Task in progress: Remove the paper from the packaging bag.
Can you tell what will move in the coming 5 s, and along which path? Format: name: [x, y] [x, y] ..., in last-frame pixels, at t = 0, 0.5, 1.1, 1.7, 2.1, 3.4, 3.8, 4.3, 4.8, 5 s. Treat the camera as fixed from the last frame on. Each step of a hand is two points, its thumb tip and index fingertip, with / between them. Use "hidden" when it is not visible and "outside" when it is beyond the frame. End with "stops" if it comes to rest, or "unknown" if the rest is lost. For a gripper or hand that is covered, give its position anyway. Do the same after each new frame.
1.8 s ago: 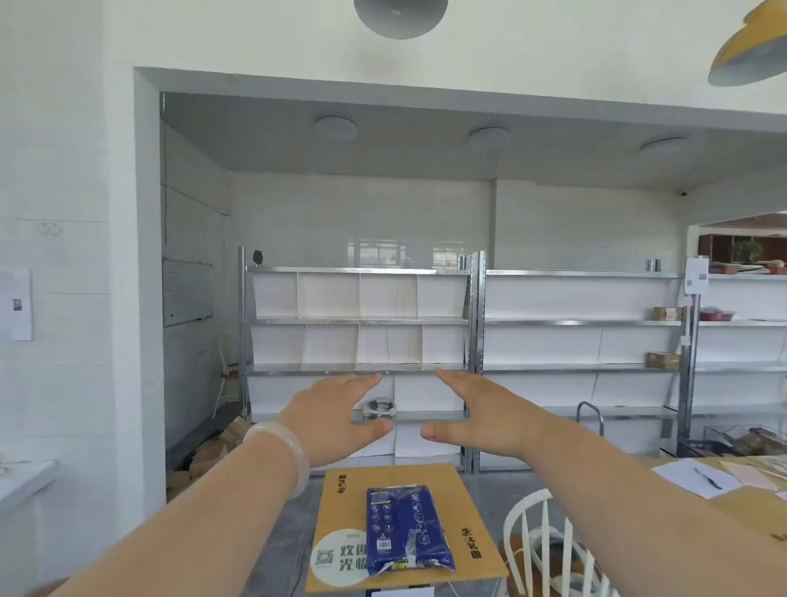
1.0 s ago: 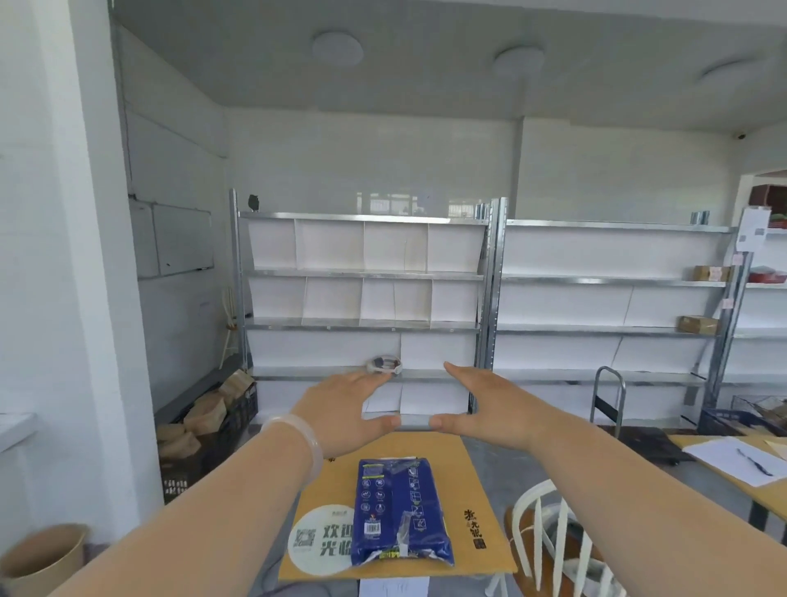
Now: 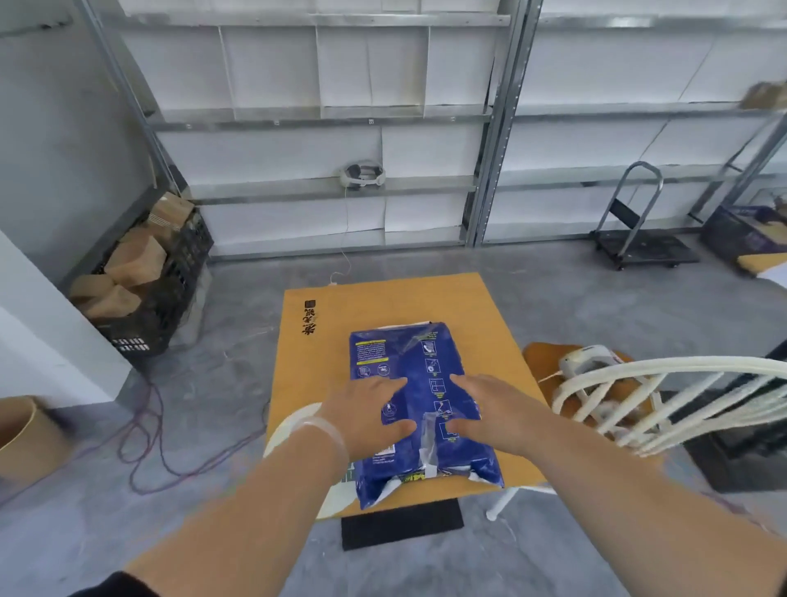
stack of white paper: hidden hidden hidden hidden hidden [419, 434] [420, 441] [424, 449] [429, 456] [430, 464]
left hand: [413, 419]/[405, 373] [422, 449]/[414, 399] [420, 455]/[414, 405] [418, 456]/[404, 399] [434, 426]/[448, 391] [384, 444]/[357, 462] [388, 471]/[356, 469] [377, 492]/[362, 492] [373, 464]/[376, 490] [374, 487]/[373, 509]
right hand: [443, 420]/[451, 369] [429, 422]/[428, 394] [429, 421]/[431, 424] [447, 549]/[427, 535] [430, 517]/[406, 501] [460, 435]/[486, 446] [459, 463]/[485, 457] [479, 476]/[484, 483] [479, 448]/[479, 465] [484, 466]/[488, 482]

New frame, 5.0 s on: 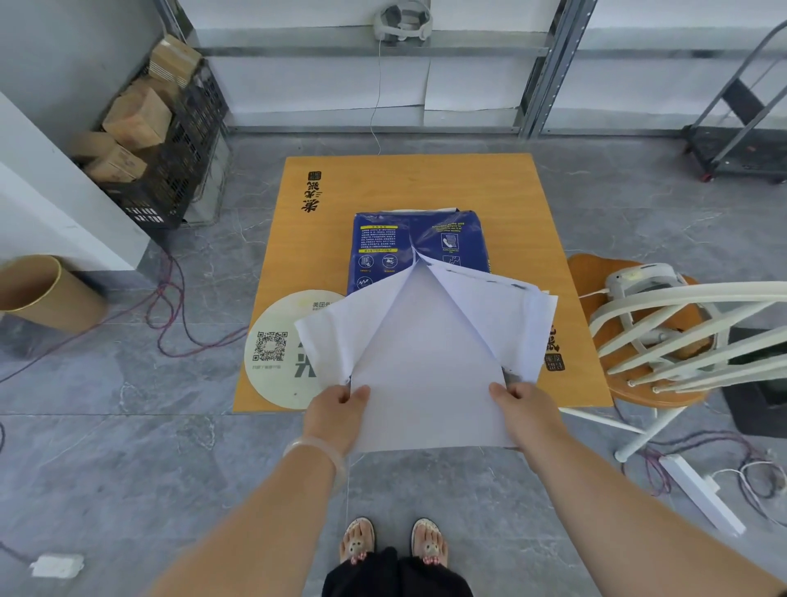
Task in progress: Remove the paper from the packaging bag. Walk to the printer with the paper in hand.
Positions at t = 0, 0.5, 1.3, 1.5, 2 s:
stack of white paper: [428, 372] [436, 431] hidden hidden hidden
left hand: [360, 386]/[354, 410] [350, 467]/[359, 487] unknown
right hand: [492, 382]/[493, 400] [522, 467]/[523, 474] unknown

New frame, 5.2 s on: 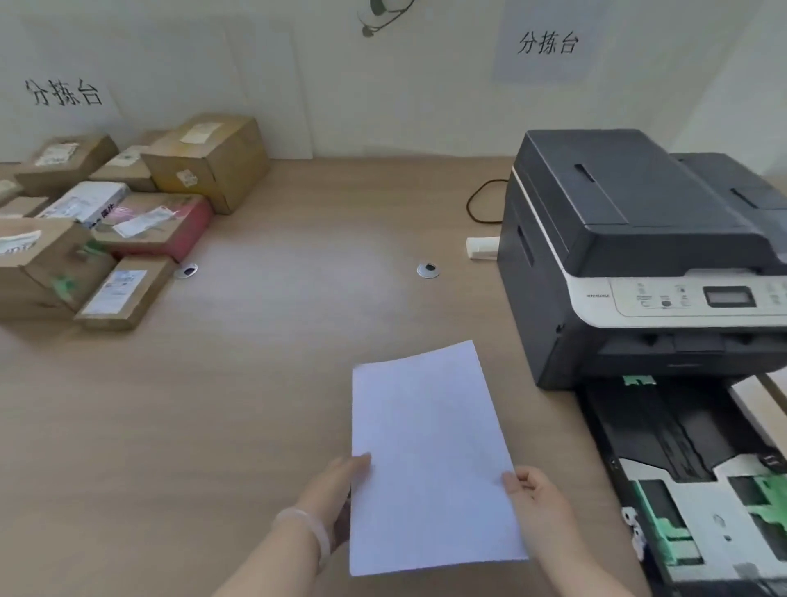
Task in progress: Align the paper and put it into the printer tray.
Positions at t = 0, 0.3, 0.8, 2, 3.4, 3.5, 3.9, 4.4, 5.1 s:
stack of white paper: [430, 458] [438, 396] [443, 347] [434, 358] [437, 351] [429, 348] [439, 347] [448, 362] outside
left hand: [377, 463]/[384, 471] [392, 404]/[399, 402] [405, 374]/[407, 377] [381, 377]/[380, 369] [366, 366]/[371, 359] [385, 366]/[390, 364] [402, 376]/[406, 383] [395, 371]/[405, 376] [551, 573]/outside
right hand: [503, 475]/[497, 485] [493, 430]/[496, 403] [482, 385]/[474, 382] [493, 383]/[492, 370] [472, 365]/[463, 364] [467, 361]/[458, 358] [466, 377]/[462, 378] [503, 364]/[504, 376] outside

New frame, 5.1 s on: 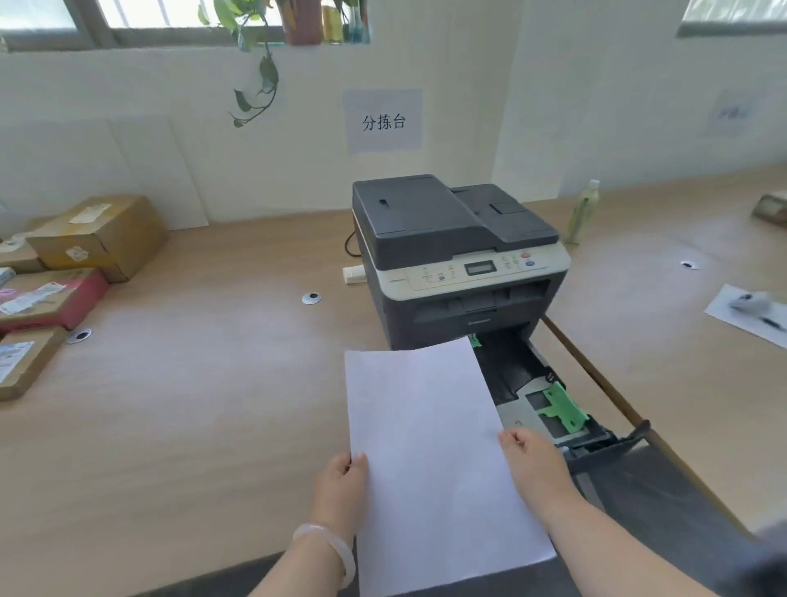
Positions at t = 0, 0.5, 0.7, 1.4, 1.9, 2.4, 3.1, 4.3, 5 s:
stack of white paper: [434, 458] [567, 449] [548, 415] [517, 383] [512, 375] stops
black printer paper tray: [541, 400] [541, 400] [541, 400] [541, 400] [541, 400] [541, 400] [541, 400] [501, 432] [507, 420]
left hand: [364, 458]/[374, 476] [487, 440]/[491, 447] [479, 410]/[485, 419] [469, 392]/[472, 400] [463, 384]/[465, 396] [456, 380]/[449, 393] [469, 418]/[456, 429] [465, 420]/[457, 427] [469, 422]/[465, 427]
right hand: [504, 431]/[499, 453] [623, 421]/[620, 442] [595, 391]/[593, 406] [555, 373]/[551, 378] [538, 357]/[537, 362] [543, 362]/[540, 362] [556, 391]/[566, 398] [555, 395]/[561, 402] [553, 397]/[560, 403]

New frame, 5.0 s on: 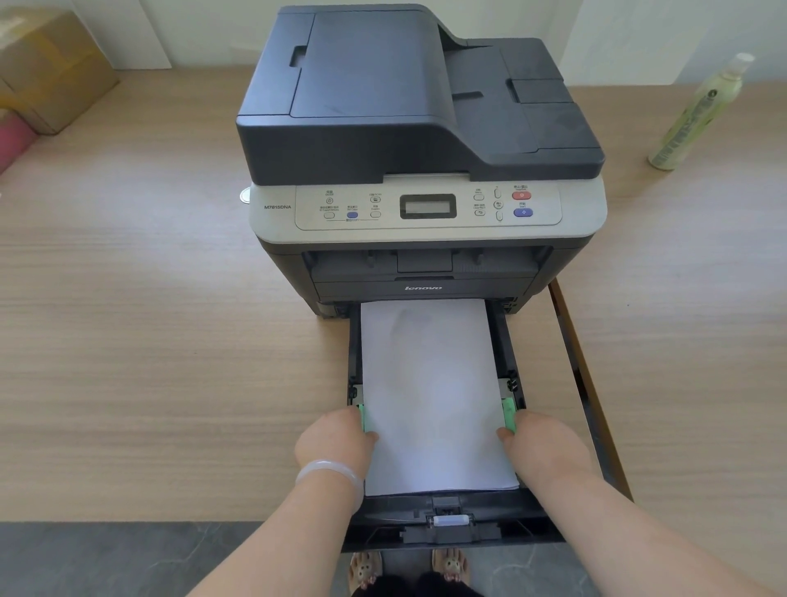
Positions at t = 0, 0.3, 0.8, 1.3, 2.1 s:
black printer paper tray: [438, 421] [437, 422] [437, 420] [437, 413] [426, 333]
left hand: [367, 425]/[357, 432] [361, 425]/[354, 431] [371, 430]/[351, 455] [347, 516]/[365, 439] [346, 351]/[283, 288]
right hand: [504, 417]/[514, 423] [507, 417]/[517, 424] [511, 437]/[534, 421] [539, 516]/[509, 458] [499, 352]/[548, 279]

